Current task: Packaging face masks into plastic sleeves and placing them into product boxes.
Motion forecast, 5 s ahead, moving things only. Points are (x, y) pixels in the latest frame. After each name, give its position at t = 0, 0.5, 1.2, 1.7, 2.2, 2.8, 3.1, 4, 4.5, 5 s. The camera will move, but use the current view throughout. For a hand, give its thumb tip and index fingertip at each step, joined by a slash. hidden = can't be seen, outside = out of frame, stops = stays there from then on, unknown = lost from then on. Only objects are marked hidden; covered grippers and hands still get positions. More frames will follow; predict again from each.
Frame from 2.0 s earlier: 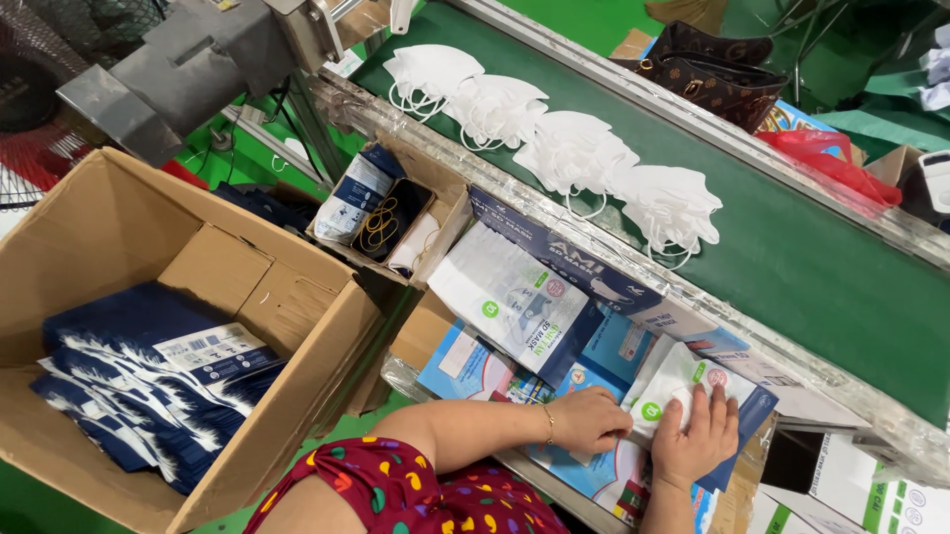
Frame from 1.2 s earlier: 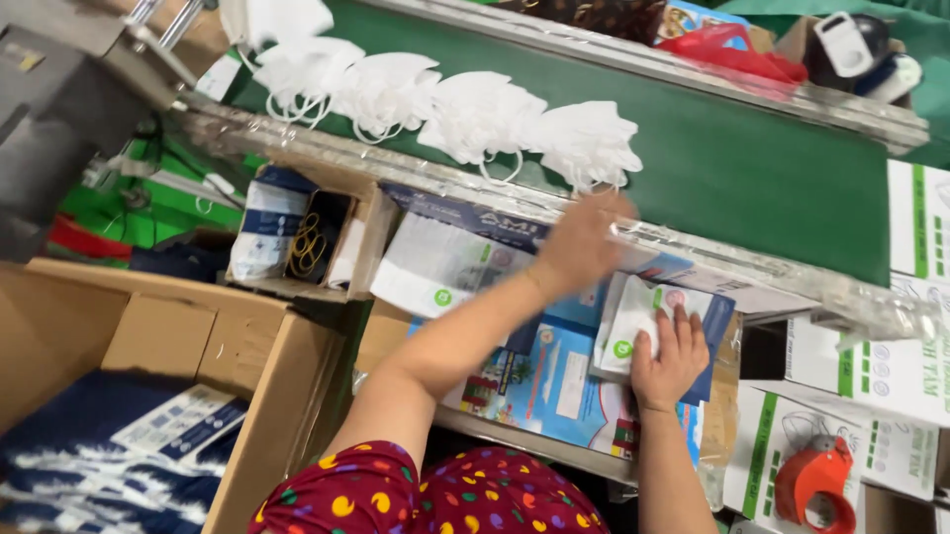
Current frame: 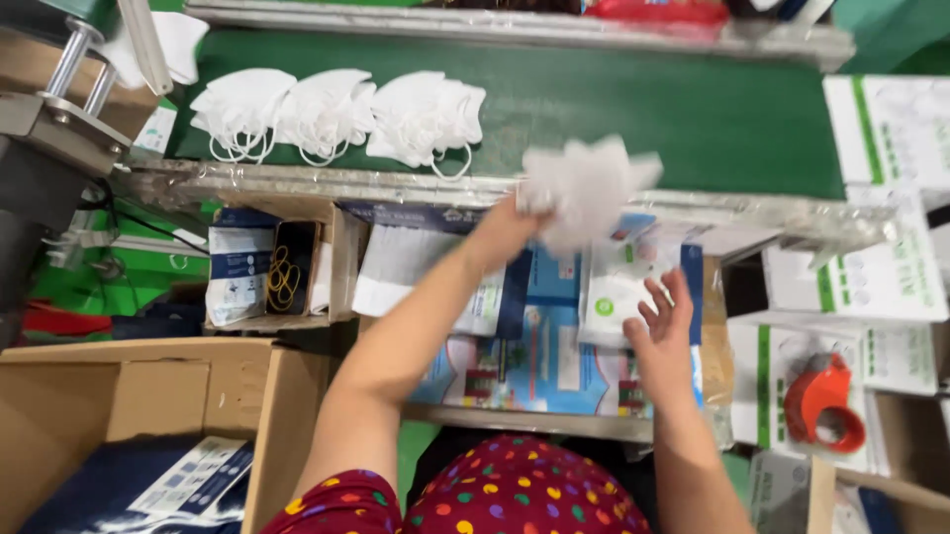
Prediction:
stack of white face masks: (588, 190) (532, 353) (641, 476) (534, 343) (522, 356) (524, 350) hidden hidden hidden hidden
white and navy plastic mask sleeve: (445, 282) (445, 282) (445, 282) (445, 282) (512, 313) (535, 382) (537, 373) (547, 362) (557, 370) (617, 280)
pile of filled white and navy mask packs: (638, 294) (638, 294) (638, 294) (638, 294) (638, 294) (638, 294) (638, 294) (638, 294) (638, 294) (601, 287)
left hand: (553, 211)/(552, 180) (513, 387)/(527, 316) (492, 302)/(490, 272) (499, 282)/(499, 266) (527, 360)/(523, 342) (523, 328)/(520, 306) (539, 343)/(535, 343) (518, 334)/(511, 322) (535, 338)/(538, 324) (594, 274)/(575, 252)
right hand: (621, 319)/(657, 273) (533, 381)/(546, 329) (595, 404)/(584, 387) (550, 374)/(535, 340) (551, 350)/(571, 328) (537, 380)/(534, 360) (523, 388)/(521, 379) (557, 364)/(561, 345) (585, 362)/(577, 350) (636, 297)/(678, 278)

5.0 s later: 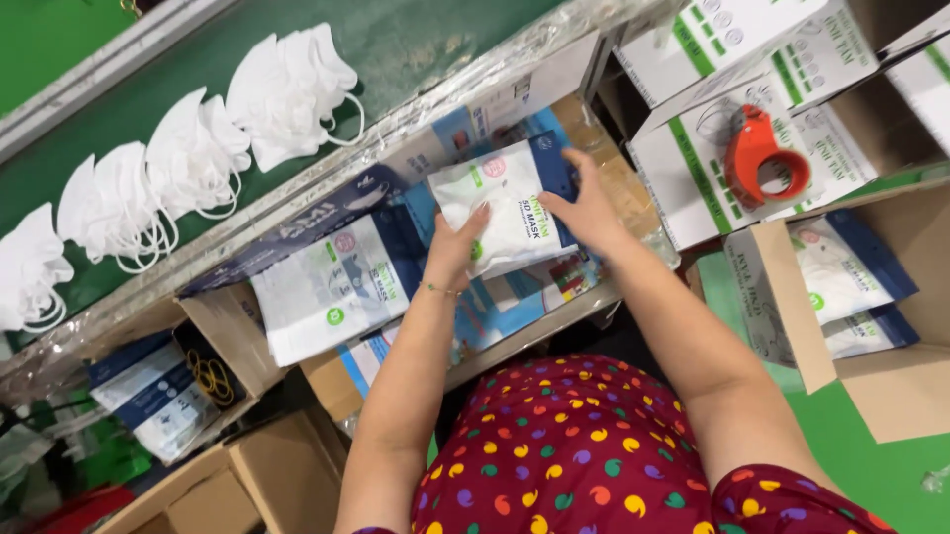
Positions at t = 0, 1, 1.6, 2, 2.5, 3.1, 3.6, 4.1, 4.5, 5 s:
stack of white face masks: (289, 93) (289, 93) (289, 93) (289, 93) (289, 93) (428, 87) (495, 257) (494, 278) (500, 279) (535, 264)
white and navy plastic mask sleeve: (502, 205) outside (932, 334) (904, 312) (831, 341) stops
pile of filled white and navy mask packs: (505, 214) (934, 368) (924, 340) (901, 315) (832, 344) stops
left hand: (486, 209)/(465, 197) (572, 292)/(573, 240) (575, 286)/(575, 255) (568, 287)/(565, 255) (371, 156)/(319, 112) (409, 137)/(411, 123) (481, 285)/(487, 272) (482, 317)/(465, 256) (486, 314)/(474, 263) (415, 282)/(398, 257)
right hand: (542, 200)/(570, 155) outside (888, 322)/outside (841, 316)/(909, 296) (545, 314)/(534, 289) (519, 296)/(514, 271) (504, 278)/(512, 210) (499, 307)/(503, 235) (502, 299)/(500, 270) (541, 253)/(536, 243)

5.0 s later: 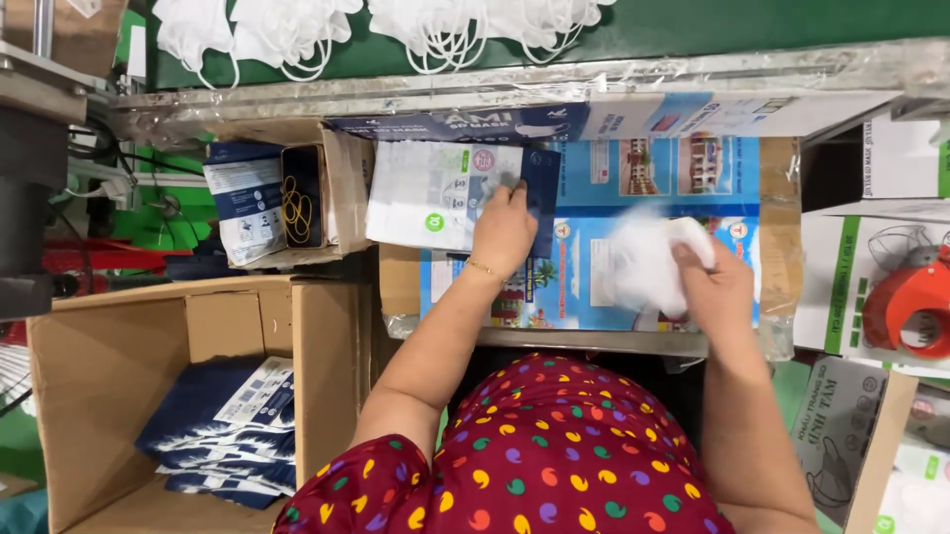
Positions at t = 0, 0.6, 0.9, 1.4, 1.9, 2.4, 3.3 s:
stack of white face masks: (656, 263) (623, 233) (618, 244) (631, 243) (599, 260) hidden hidden
white and navy plastic mask sleeve: (460, 197) (460, 197) (460, 197) (559, 219) (559, 290) (570, 271) (679, 197)
left hand: (526, 212)/(523, 180) (522, 218)/(518, 179) (516, 189)/(508, 176) (576, 264)/(565, 258) (566, 234)/(562, 232) (570, 234)/(568, 233) (561, 16)/outside
right hand: (672, 256)/(671, 243) (636, 270)/(625, 238) (635, 271)/(622, 241) (609, 244)/(618, 233) (588, 285)/(584, 268) (599, 283)/(603, 256) (651, 260)/(689, 226)

